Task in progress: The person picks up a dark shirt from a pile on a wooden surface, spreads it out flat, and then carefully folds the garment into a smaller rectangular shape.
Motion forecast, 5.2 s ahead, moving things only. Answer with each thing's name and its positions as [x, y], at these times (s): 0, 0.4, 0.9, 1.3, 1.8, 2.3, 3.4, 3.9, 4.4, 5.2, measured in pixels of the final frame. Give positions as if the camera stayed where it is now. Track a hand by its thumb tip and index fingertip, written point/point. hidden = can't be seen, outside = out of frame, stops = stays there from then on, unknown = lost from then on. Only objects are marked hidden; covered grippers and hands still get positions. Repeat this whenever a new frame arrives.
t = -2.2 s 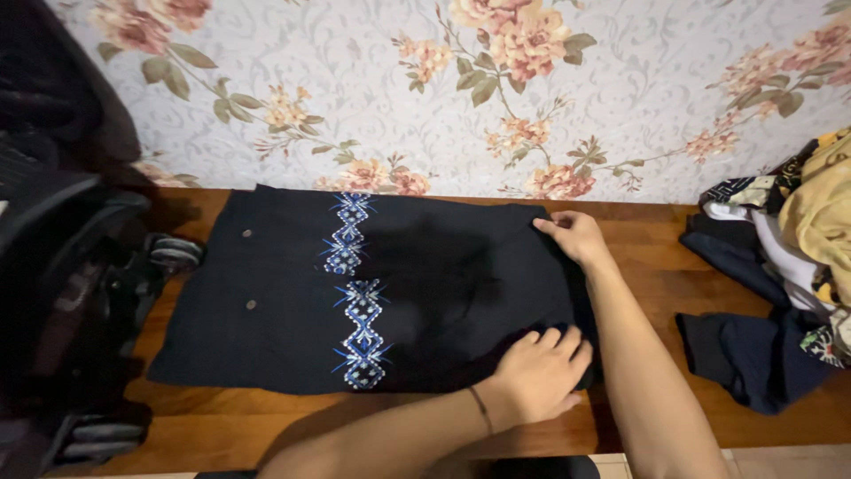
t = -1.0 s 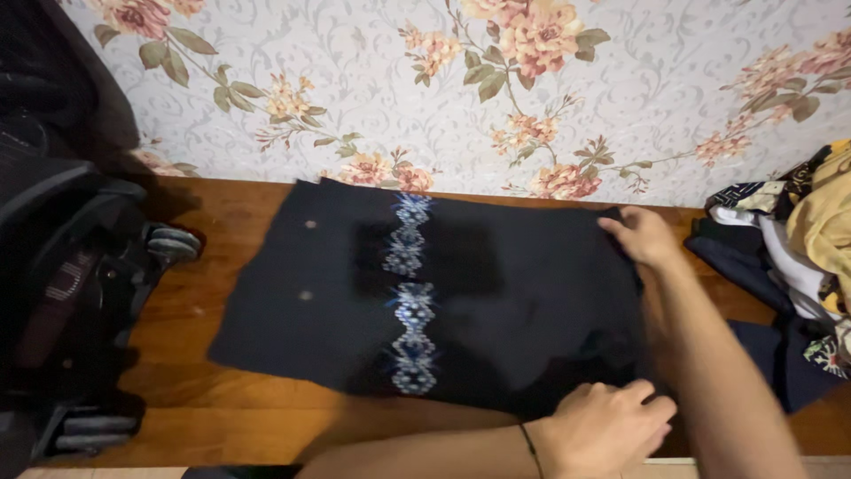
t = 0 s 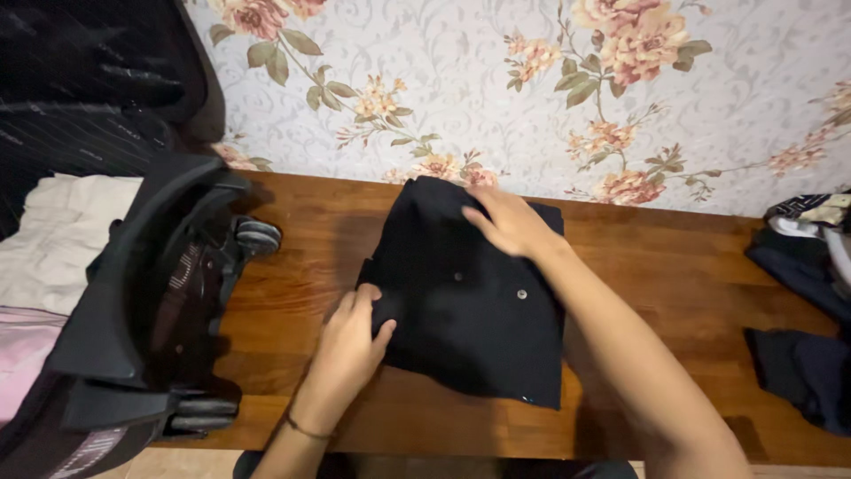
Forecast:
black embroidered button shirt: [465, 295] [503, 321] [497, 314] [496, 308] [493, 307] [480, 302] [481, 285] [482, 276] stops
left hand: [392, 321]/[378, 292] [418, 244]/[423, 224] [419, 234]/[411, 224] [416, 217]/[415, 204] [503, 282]/[480, 237] [483, 290]/[463, 218] [486, 273]/[461, 225] [477, 263]/[459, 221] [452, 247]/[439, 219] [403, 225]/[396, 221]
right hand: [468, 212]/[471, 187] [556, 298]/[589, 289] [557, 240]/[563, 231] [566, 235]/[569, 221] [511, 258]/[522, 222] [506, 263]/[517, 226] [500, 268]/[520, 226] [502, 258]/[521, 220] stops

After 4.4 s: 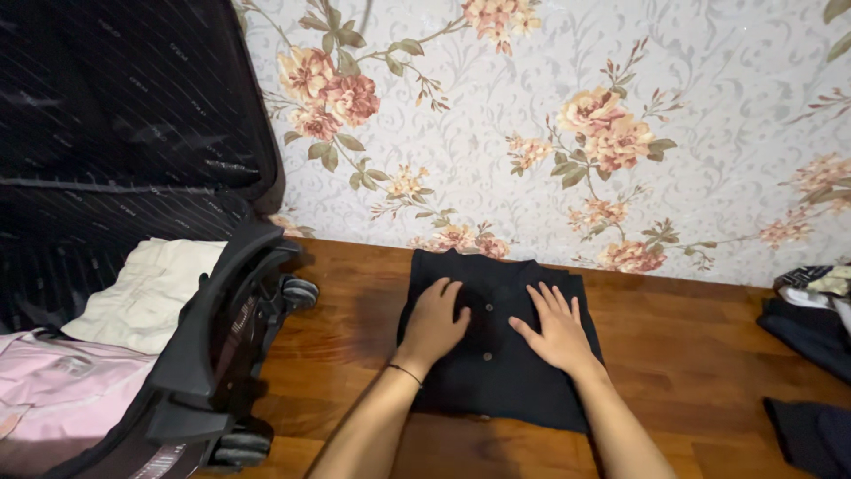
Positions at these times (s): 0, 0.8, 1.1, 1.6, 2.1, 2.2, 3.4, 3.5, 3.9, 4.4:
black embroidered button shirt: [497, 339] [497, 340] [497, 341] [502, 342] [499, 338] [499, 341] [487, 336] [487, 338] [490, 366] [491, 369]
left hand: [467, 309]/[456, 283] [424, 288]/[418, 284] [422, 286]/[419, 284] [491, 316]/[476, 281] [478, 319]/[460, 279] [464, 310]/[449, 276] [428, 284]/[410, 275] [434, 292]/[419, 270] [465, 318]/[461, 291] [474, 320]/[467, 290]
right hand: [512, 323]/[532, 287] [515, 323]/[532, 288] [515, 324]/[533, 289] [499, 334]/[514, 296] [535, 311]/[561, 281] [536, 313]/[563, 283] [549, 296]/[558, 293] [547, 295]/[550, 298] [519, 321]/[521, 323] [511, 326]/[502, 327]

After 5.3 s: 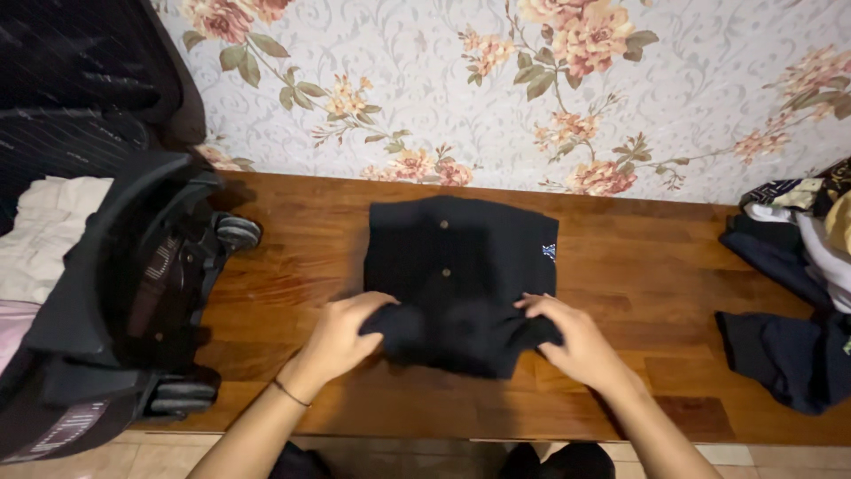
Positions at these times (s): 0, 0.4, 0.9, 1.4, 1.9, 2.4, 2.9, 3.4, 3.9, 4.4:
black embroidered button shirt: [460, 286] [462, 298] [467, 306] [467, 301] [459, 283] [458, 255] [459, 254] [452, 257] stops
left hand: [380, 333]/[395, 303] [401, 374]/[416, 328] [435, 385]/[443, 347] [436, 301]/[437, 283] [437, 247]/[421, 203] [452, 259]/[439, 218] [448, 252]/[426, 215] [449, 252]/[432, 213] [442, 233]/[434, 212] [457, 250]/[448, 217]
right hand: [542, 347]/[530, 313] [534, 365]/[524, 329] [537, 372]/[534, 330] [551, 286]/[551, 261] [514, 252]/[515, 219] [459, 260]/[470, 221] [463, 257]/[488, 217] [455, 264]/[482, 222] [461, 254]/[494, 216] [456, 265]/[470, 224]

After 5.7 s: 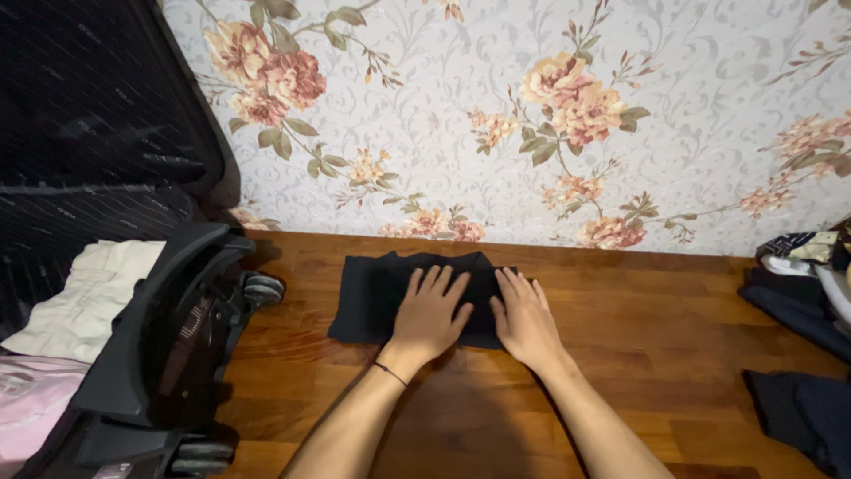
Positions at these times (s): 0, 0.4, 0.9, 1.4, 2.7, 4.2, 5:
black embroidered button shirt: [435, 302] [432, 332] [428, 349] [429, 348] [428, 350] [505, 314] [508, 317]
left hand: [463, 305]/[460, 276] [472, 311]/[457, 293] [467, 312]/[448, 305] [453, 296]/[440, 307] [444, 299]/[442, 281] [405, 268]/[415, 264] [429, 277]/[426, 277]
right hand: [493, 301]/[500, 271] [500, 297]/[504, 287] [492, 298]/[492, 291] [520, 300]/[525, 301] [455, 333]/[462, 291] [495, 315]/[502, 279] [495, 315]/[502, 280]

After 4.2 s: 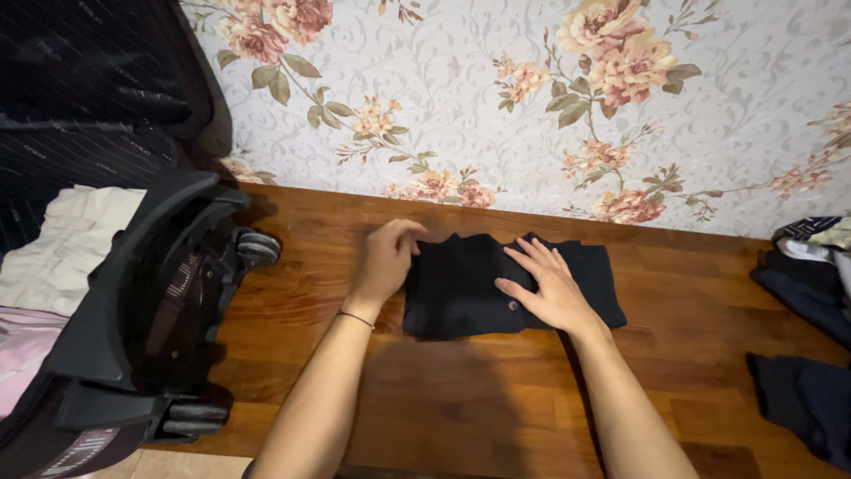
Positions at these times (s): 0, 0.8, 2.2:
left hand: [408, 233]/[419, 229] [433, 244]/[430, 243] [418, 244]/[416, 244]

